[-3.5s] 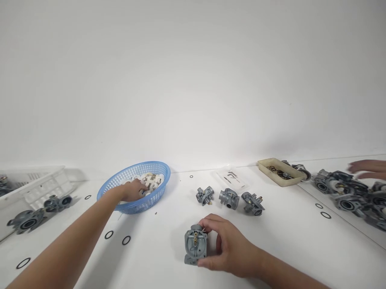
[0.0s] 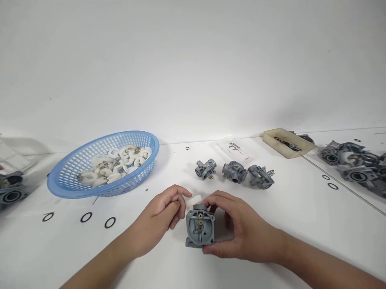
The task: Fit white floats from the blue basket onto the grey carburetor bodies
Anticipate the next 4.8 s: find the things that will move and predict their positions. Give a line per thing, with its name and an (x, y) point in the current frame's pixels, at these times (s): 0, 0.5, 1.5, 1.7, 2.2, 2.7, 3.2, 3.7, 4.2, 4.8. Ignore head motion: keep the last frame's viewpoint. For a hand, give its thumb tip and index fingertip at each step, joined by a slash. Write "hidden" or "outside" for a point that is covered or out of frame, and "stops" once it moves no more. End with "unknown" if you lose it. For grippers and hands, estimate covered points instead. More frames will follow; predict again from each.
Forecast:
grey carburetor body: (200, 226) (199, 228) (201, 241) (201, 237) (205, 238) (204, 235) (205, 236) (205, 236) (206, 232) (209, 237)
white horseshoe-shaped float: (193, 201) (206, 191) (195, 198) (190, 193) (193, 218) (200, 235) (201, 231) (202, 232) (201, 232) (208, 238)
left hand: (181, 204)/(190, 201) (185, 198)/(191, 187) (196, 203)/(194, 205) (189, 200)/(186, 200) (197, 235)/(199, 204) (197, 259)/(201, 222) (197, 244)/(205, 228) (196, 247)/(211, 219) (196, 248)/(209, 226) (201, 252)/(206, 231)
right hand: (205, 256)/(202, 214) (203, 261)/(200, 211) (208, 275)/(204, 224) (208, 271)/(206, 221) (208, 272)/(203, 218) (207, 270)/(208, 220) (207, 272)/(208, 220) (209, 272)/(207, 214) (219, 264)/(213, 218) (215, 227)/(217, 224)

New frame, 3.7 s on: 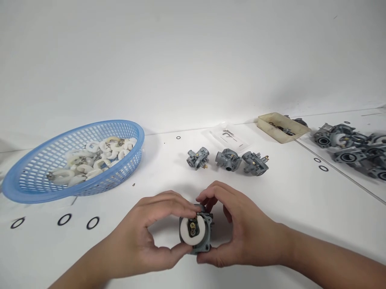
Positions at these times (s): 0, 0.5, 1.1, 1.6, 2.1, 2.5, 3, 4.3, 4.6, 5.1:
grey carburetor body: (197, 230) (197, 227) (201, 232) (201, 233) (201, 234) (200, 234) (199, 233) (198, 235) (199, 232) (199, 238)
white horseshoe-shaped float: (192, 230) (192, 228) (199, 235) (200, 236) (200, 236) (199, 236) (198, 234) (198, 236) (199, 233) (199, 240)
left hand: (187, 244)/(202, 216) (187, 244)/(200, 222) (192, 249)/(198, 227) (192, 244)/(199, 222) (192, 247)/(200, 225) (193, 246)/(198, 216) (192, 245)/(202, 216) (195, 251)/(198, 218) (193, 243)/(195, 213) (206, 262)/(196, 217)
right hand: (201, 267)/(199, 207) (212, 261)/(205, 212) (207, 221)/(210, 218) (207, 221)/(210, 219) (205, 228)/(212, 221) (209, 226)/(209, 221) (207, 226)/(210, 220) (204, 226)/(208, 222) (204, 221)/(209, 219) (204, 229)/(208, 224)

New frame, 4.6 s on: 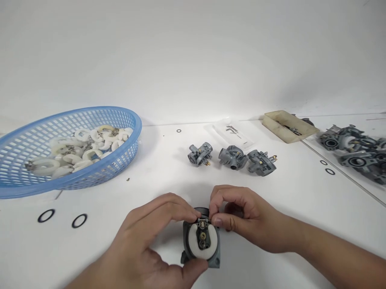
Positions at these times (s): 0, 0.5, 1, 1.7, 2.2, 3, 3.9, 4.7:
white horseshoe-shaped float: (203, 241) (203, 249) (204, 244) stops
left hand: (195, 249)/(199, 217) (208, 272)/(200, 222) (210, 273)/(201, 222) (211, 275)/(205, 227) (210, 267)/(206, 226) (209, 259)/(207, 226) (207, 270)/(203, 219) (215, 275)/(198, 236)
right hand: (209, 226)/(212, 223) (209, 235)/(212, 229) (209, 230)/(207, 223) (210, 233)/(209, 225) (213, 236)/(210, 225) (212, 236)/(211, 224) (216, 227)/(211, 220) outside/(199, 221)

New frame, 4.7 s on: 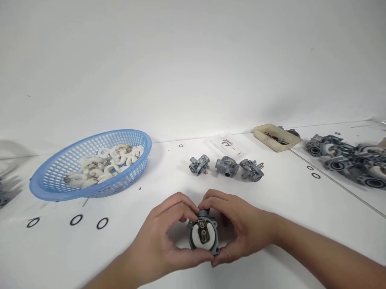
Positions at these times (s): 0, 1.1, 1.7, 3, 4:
left hand: (211, 257)/(197, 226) (208, 252)/(199, 224) (210, 254)/(200, 224) (206, 246)/(194, 226) (214, 254)/(192, 229)

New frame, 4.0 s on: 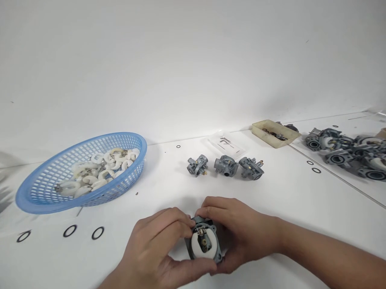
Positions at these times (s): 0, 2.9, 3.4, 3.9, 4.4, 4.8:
grey carburetor body: (251, 169) (251, 169) (258, 164) (223, 210) (204, 222) (193, 221)
right hand: (212, 285)/(195, 221) (273, 184)/(282, 144) (249, 168)/(252, 154) (217, 198)/(211, 182) (203, 268)/(187, 197) (234, 196)/(227, 187)

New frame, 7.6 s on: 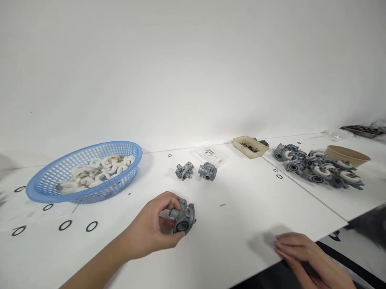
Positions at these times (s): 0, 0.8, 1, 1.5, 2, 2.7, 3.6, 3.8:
grey carburetor body: (180, 218) (175, 222) (180, 229) (175, 223) (178, 224) stops
left hand: (182, 231)/(179, 216) (179, 247)/(180, 204) (184, 250)/(183, 210) (181, 239)/(179, 207) (181, 245)/(183, 210) (181, 245)/(184, 214) (181, 243)/(179, 217) (177, 242)/(178, 214)
right hand: (278, 247)/(274, 247) (187, 206)/(190, 210) (186, 210)/(191, 215) (186, 209)/(188, 214) (184, 206)/(187, 212) (185, 208)/(189, 212) (185, 213)/(189, 214) (184, 211)/(188, 212)

